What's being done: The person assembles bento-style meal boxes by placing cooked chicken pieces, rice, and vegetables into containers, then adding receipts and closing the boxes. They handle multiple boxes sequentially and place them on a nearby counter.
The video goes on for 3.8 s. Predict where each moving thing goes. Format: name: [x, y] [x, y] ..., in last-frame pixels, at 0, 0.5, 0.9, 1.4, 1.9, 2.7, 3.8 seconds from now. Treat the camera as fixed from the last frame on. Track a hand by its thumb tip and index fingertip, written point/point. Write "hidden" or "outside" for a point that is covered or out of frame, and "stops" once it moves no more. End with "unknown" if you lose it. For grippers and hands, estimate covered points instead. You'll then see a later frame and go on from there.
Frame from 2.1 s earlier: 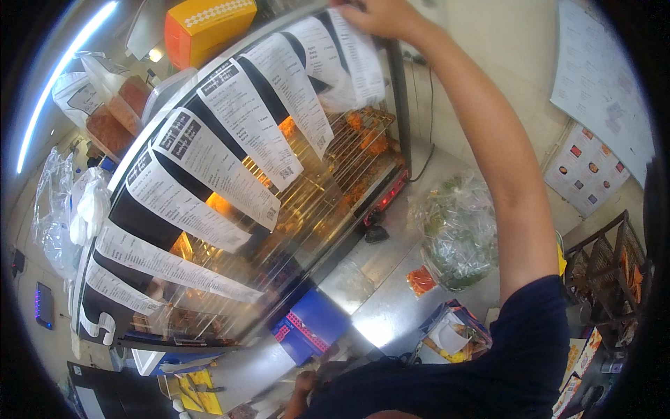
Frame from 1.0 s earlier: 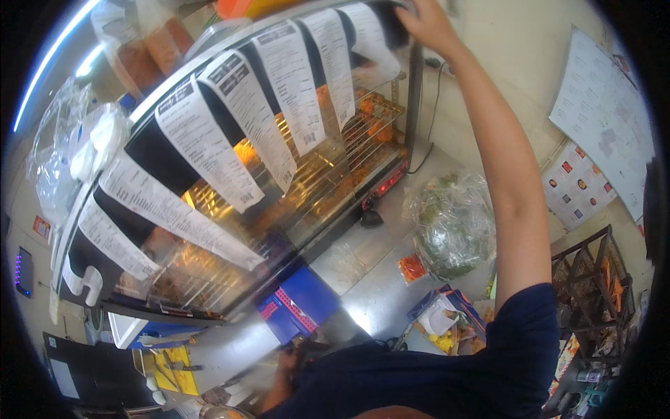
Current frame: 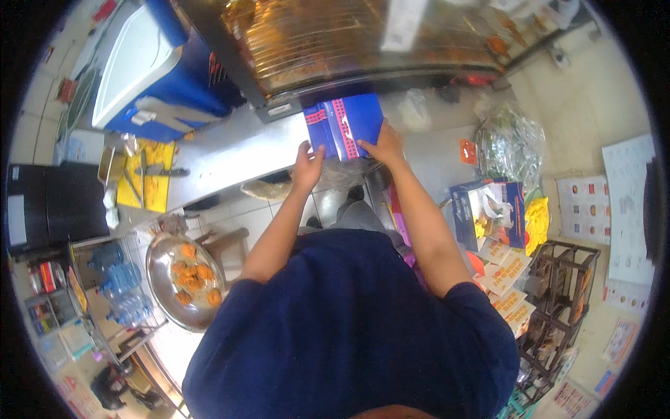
stack of flat blue cartons with pink pattern: [344, 127] [291, 157] [200, 156] stops
stack of flat navy cartons: hidden hidden hidden [246, 49] [259, 128] [398, 241] [447, 283]
left hand: [320, 146]/[311, 146] [281, 170]/[274, 174] [213, 158]/[205, 166] [224, 216]/[216, 214] [234, 220]/[229, 213] [409, 239]/[404, 230] [426, 310]/[429, 301]
right hand: [360, 142]/[386, 119] [305, 162]/[313, 153] [226, 132]/[236, 103] [233, 83]/[232, 59] [262, 144]/[259, 116] [413, 272]/[424, 275] [433, 316]/[472, 313]

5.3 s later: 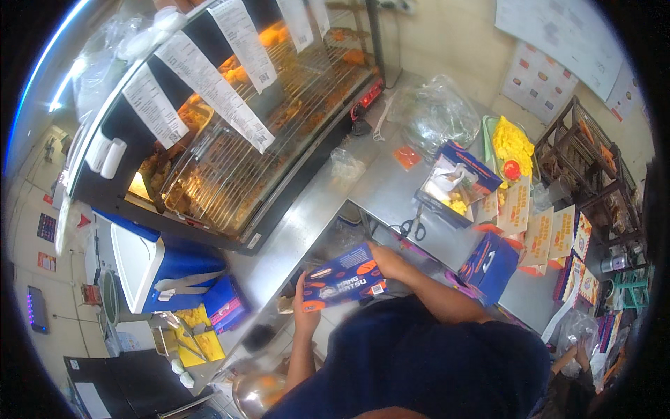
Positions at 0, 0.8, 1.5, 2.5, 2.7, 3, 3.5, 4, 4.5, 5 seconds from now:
navy printed meal box: [343, 278] [312, 218] [324, 217] [347, 148] stops
white receipt with black header: [296, 21] [296, 21] [296, 21] [364, 79] [368, 50] [367, 1] outside stops
left hand: [322, 295]/[305, 271] [291, 240]/[283, 238] [291, 234]/[288, 224] [369, 100]/[365, 85] [370, 54]/[368, 47] [375, 18]/[373, 18] [365, 16]/[360, 14] [361, 22]/[356, 19] [365, 32]/[353, 30] [367, 222]/[367, 221]
right hand: [364, 258]/[360, 244] [341, 202]/[335, 180] [353, 194]/[346, 192] [377, 87]/[361, 73] [368, 28]/[355, 19] outside outside outside stops

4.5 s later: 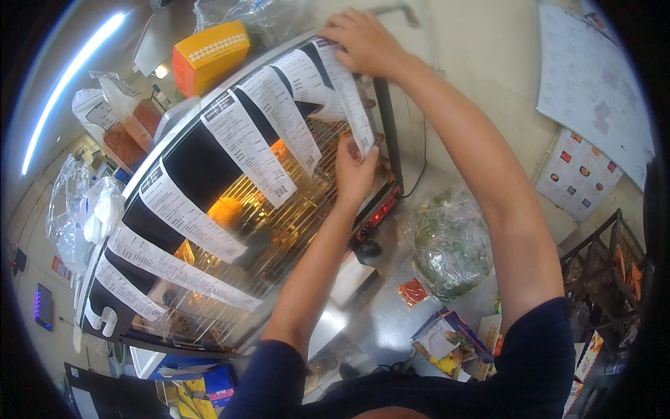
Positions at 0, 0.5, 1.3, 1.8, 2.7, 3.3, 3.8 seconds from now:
stack of flat navy cartons: [453, 404] [453, 404] [453, 404] [483, 391] [467, 412] stops
navy printed meal box: hidden hidden hidden [476, 400] outside [298, 417] [313, 418]
left hand: [374, 148]/[360, 141] [355, 360]/[358, 355] [331, 390]/[333, 382] [331, 399]/[334, 392] outside/[365, 409] [302, 406]/[294, 397] [304, 412]/[295, 405]
right hand: [340, 48]/[324, 33] [341, 48]/[326, 32] [483, 151]/[516, 107] [467, 398]/[500, 402] outside [318, 412]/[332, 392] [328, 409]/[337, 390]

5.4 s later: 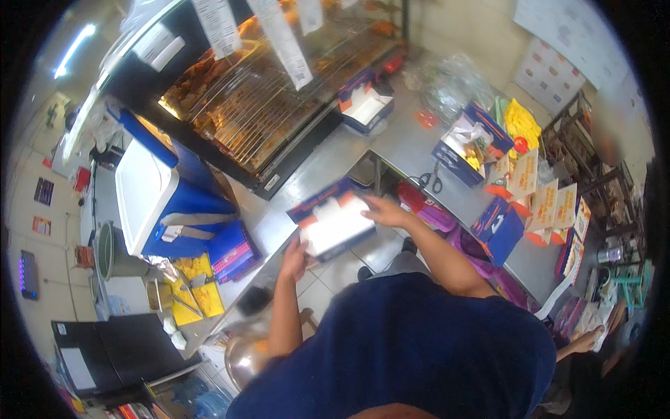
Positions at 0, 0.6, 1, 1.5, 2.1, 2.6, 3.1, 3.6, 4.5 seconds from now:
navy printed meal box: [333, 221] [335, 134] stops
navy printed meal box: hidden [496, 229] [483, 217] [312, 240] [339, 245] [336, 252] [298, 171] stops
navy printed meal box: hidden hidden hidden hidden hidden hidden [499, 225] [513, 241] [356, 227]
left hand: [306, 242]/[302, 231] [315, 182]/[320, 181] [410, 246]/[417, 258] [331, 233]/[334, 223] [310, 269]/[300, 249] [300, 258]/[297, 242] [259, 210]/[259, 208] [395, 255]/[404, 259] [324, 248]/[311, 222]
right hand: [363, 217]/[365, 200] [487, 230]/[515, 246] [457, 236]/[504, 230] [341, 269]/[344, 218] [369, 231]/[365, 215] [370, 236]/[366, 239] [482, 226]/[509, 238] [490, 244]/[519, 257] [371, 241]/[384, 217]

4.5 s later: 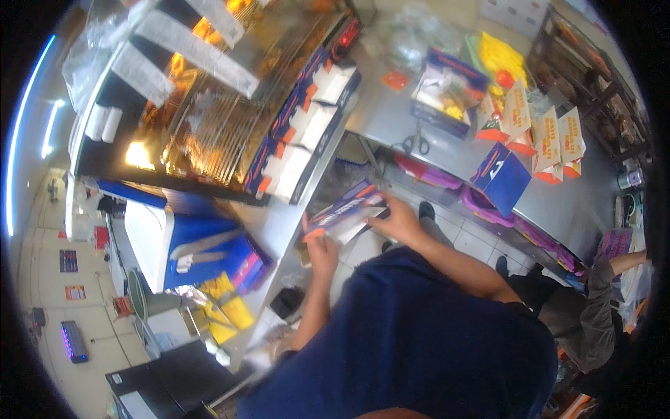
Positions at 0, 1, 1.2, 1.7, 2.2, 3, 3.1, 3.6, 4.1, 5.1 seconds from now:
stack of flat navy cartons: [500, 179] [500, 179] [501, 171] [507, 175] [513, 186] [513, 184] [513, 187] stops
navy printed meal box: [344, 213] [262, 233] [271, 231] [271, 220] [264, 219] stops
navy meal box filled with food: [447, 94] [447, 94] [447, 94] [447, 94] [447, 94] [447, 94] [447, 94] [449, 99] [451, 106] [444, 114]
orange and cream meal box: [571, 140] [571, 140] [571, 140] [571, 140] [571, 140] [571, 140] [571, 140] [571, 140] [571, 140] [572, 163]
left hand: [326, 238]/[306, 217] [259, 251]/[253, 254] [269, 250]/[258, 249] [271, 240]/[263, 235] [251, 236]/[244, 239] [372, 182]/[373, 173] [384, 151]/[384, 144] [411, 112]/[408, 112] [413, 119]/[405, 113] [400, 112]/[404, 119]
right hand: [370, 221]/[378, 193] [426, 186]/[436, 174] [500, 176]/[523, 178] [502, 177]/[530, 181] [506, 186]/[534, 197] [503, 187]/[530, 194] [502, 191]/[529, 196] [499, 195]/[527, 200] [499, 195]/[524, 201] [579, 192]/[578, 192]

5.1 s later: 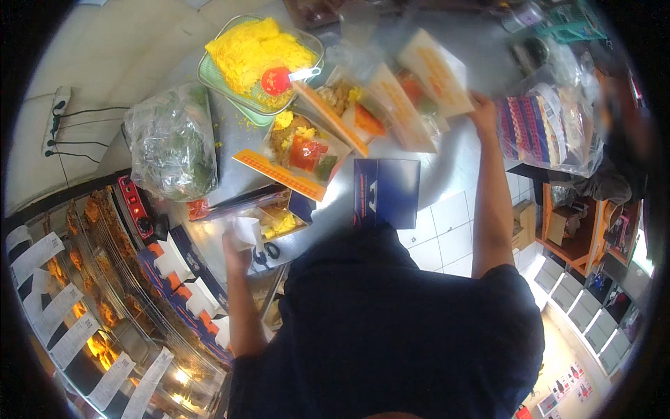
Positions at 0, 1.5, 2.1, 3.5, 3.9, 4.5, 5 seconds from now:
stack of flat navy cartons: [386, 193] [386, 193] [386, 193] [365, 184] [332, 194] [292, 252] [267, 252]
navy meal box filled with food: [262, 217] [281, 184] [302, 146] [355, 87] [355, 87] [355, 87] hidden
orange and cream meal box: [298, 152] [327, 118] [362, 95] [414, 95] [414, 95] hidden hidden
orange and cream meal box: [347, 110] [347, 110] [399, 72] [424, 65] [424, 65] hidden hidden
orange and cream meal box: [403, 107] [403, 107] [441, 80] [474, 72] [474, 72] hidden hidden
orange and cream meal box: [438, 75] [467, 73] [475, 62] [503, 72] [503, 72] hidden hidden
left hand: [233, 230]/[242, 220] [249, 212]/[260, 200] [266, 168]/[275, 156] [308, 246]/[307, 232] [308, 242]/[309, 235] [277, 276]/[279, 271] [246, 314]/[250, 308]
right hand: [466, 95]/[464, 90] [420, 132]/[425, 125] [484, 111]/[473, 103] [387, 202]/[351, 170] [337, 202]/[321, 186] [255, 237]/[242, 229] outside

